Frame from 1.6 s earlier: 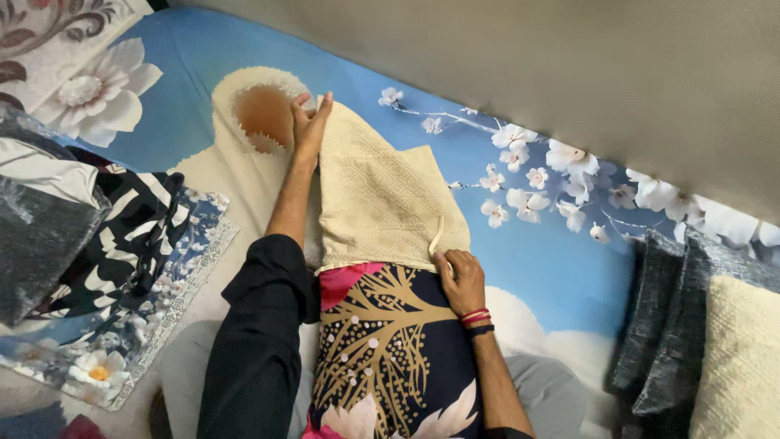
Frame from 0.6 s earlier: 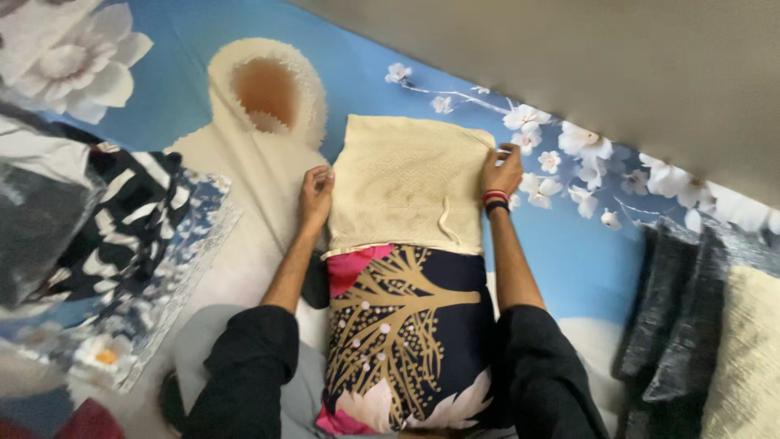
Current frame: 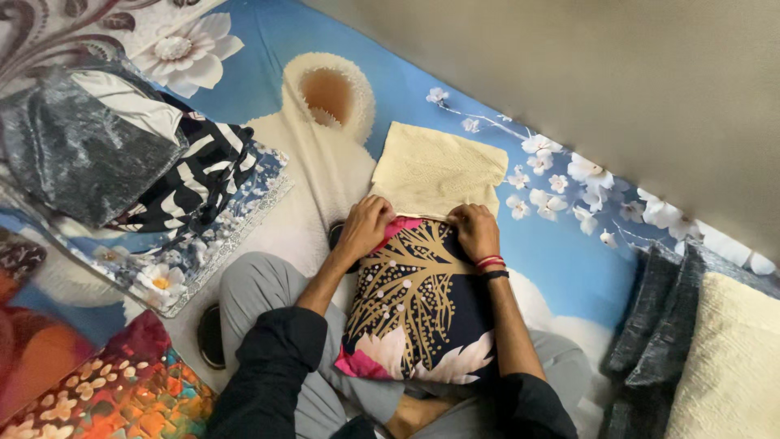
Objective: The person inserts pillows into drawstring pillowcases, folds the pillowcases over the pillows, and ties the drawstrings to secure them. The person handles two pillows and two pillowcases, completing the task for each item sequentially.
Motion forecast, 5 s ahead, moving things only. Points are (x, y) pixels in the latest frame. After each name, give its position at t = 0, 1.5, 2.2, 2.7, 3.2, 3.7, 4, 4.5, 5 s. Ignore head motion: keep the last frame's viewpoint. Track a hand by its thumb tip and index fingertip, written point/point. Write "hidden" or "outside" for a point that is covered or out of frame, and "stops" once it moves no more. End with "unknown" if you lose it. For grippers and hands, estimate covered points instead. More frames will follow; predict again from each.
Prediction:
cream drawstring pillowcase: (436, 174) (434, 185) (430, 190) (433, 189) (445, 191) (456, 194) (460, 194) (451, 200) (452, 204)
navy floral pillow: (420, 299) (421, 311) (421, 310) (427, 316) (431, 312) (433, 312) (432, 311) (428, 317) (429, 320)
left hand: (392, 212)/(387, 212) (368, 248)/(370, 231) (362, 234)/(366, 239) (478, 246)/(487, 238) (506, 238)/(504, 235) (512, 260)/(509, 245) (443, 235)/(436, 229) (435, 237)/(428, 238) (391, 226)/(386, 235)
right hand: (450, 219)/(453, 218) (426, 236)/(429, 234) (494, 245)/(493, 241) (492, 253)/(485, 256) (497, 264)/(492, 262) (508, 257)/(513, 251) (507, 256)/(509, 248) (502, 247)/(499, 258) (502, 251)/(500, 260)

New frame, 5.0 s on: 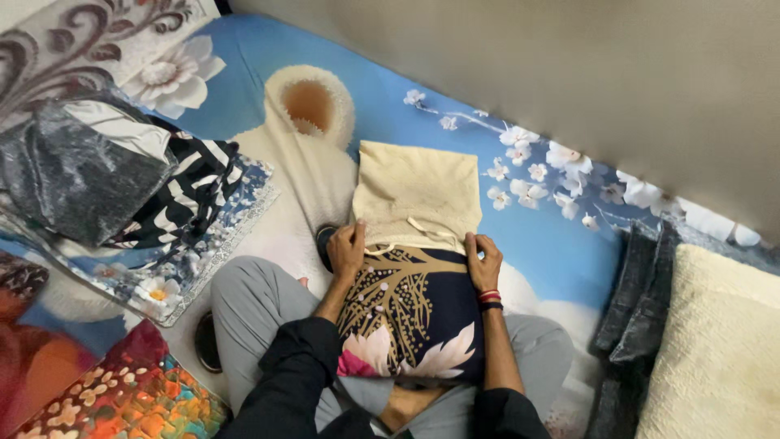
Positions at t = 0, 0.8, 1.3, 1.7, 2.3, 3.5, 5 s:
cream drawstring pillowcase: (417, 195) (406, 196) (408, 201) (410, 201) (398, 147) (409, 184) (410, 193)
navy floral pillow: (408, 311) (405, 305) (404, 308) (407, 308) (419, 251) (414, 296) (407, 306)
left hand: (360, 221)/(358, 231) (343, 218)/(348, 228) (343, 221)/(345, 226) (349, 224)/(349, 227) (425, 183)/(431, 161) (372, 221)/(363, 218) (374, 226)/(384, 213)
right hand: (468, 236)/(468, 245) (466, 236)/(465, 235) (468, 232)/(467, 237) (459, 244)/(476, 234) (495, 218)/(480, 215) (481, 268)/(481, 262) (454, 249)/(452, 249)

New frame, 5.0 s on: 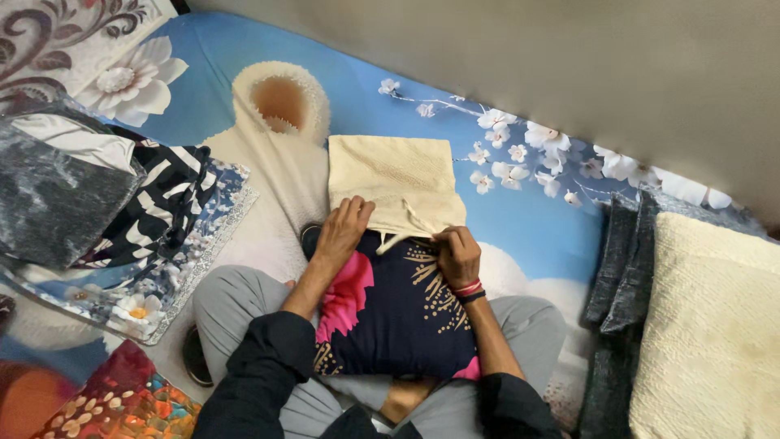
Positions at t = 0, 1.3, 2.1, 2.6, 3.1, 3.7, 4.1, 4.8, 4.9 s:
cream drawstring pillowcase: (394, 185) (381, 204) (384, 208) (386, 214) (384, 214) (391, 213) (394, 216) (403, 210) (396, 205)
navy floral pillow: (397, 299) (396, 310) (395, 313) (393, 317) (392, 312) (391, 307) (392, 305) (407, 296) (403, 293)
left hand: (360, 221)/(369, 206) (353, 246)/(349, 262) (336, 243)/(333, 247) (336, 236)/(333, 247) (339, 233)/(332, 241) (340, 220)/(333, 211) (347, 219)/(341, 221) (384, 241)/(379, 233) (419, 244)/(415, 236)
right hand: (441, 240)/(439, 239) (443, 235)/(447, 246) (454, 233)/(457, 242) (448, 232)/(451, 244) (449, 231)/(451, 239) (457, 228)/(469, 210) (456, 229)/(467, 214) (477, 248)/(478, 250) (467, 252)/(467, 266)

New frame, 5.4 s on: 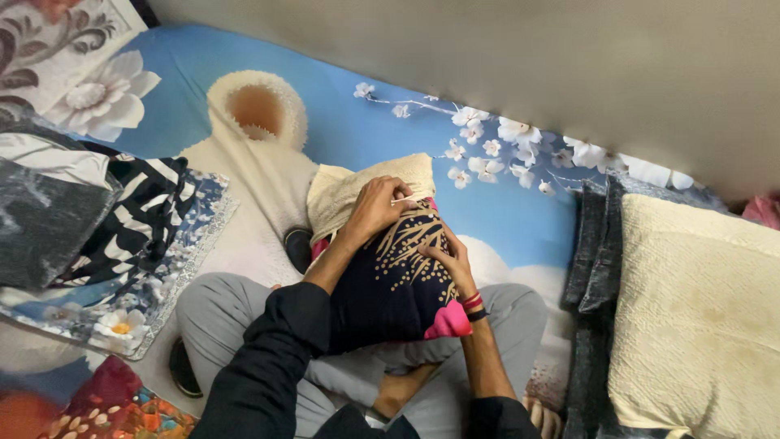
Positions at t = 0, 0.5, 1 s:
cream drawstring pillowcase: (360, 189) (405, 131) (394, 131)
navy floral pillow: (388, 268) (386, 234) (381, 228)
left hand: (414, 204)/(406, 194) (377, 165)/(372, 161) (367, 170)/(362, 168)
right hand: (423, 248)/(429, 217) (384, 220)/(409, 178) (371, 213)/(394, 173)

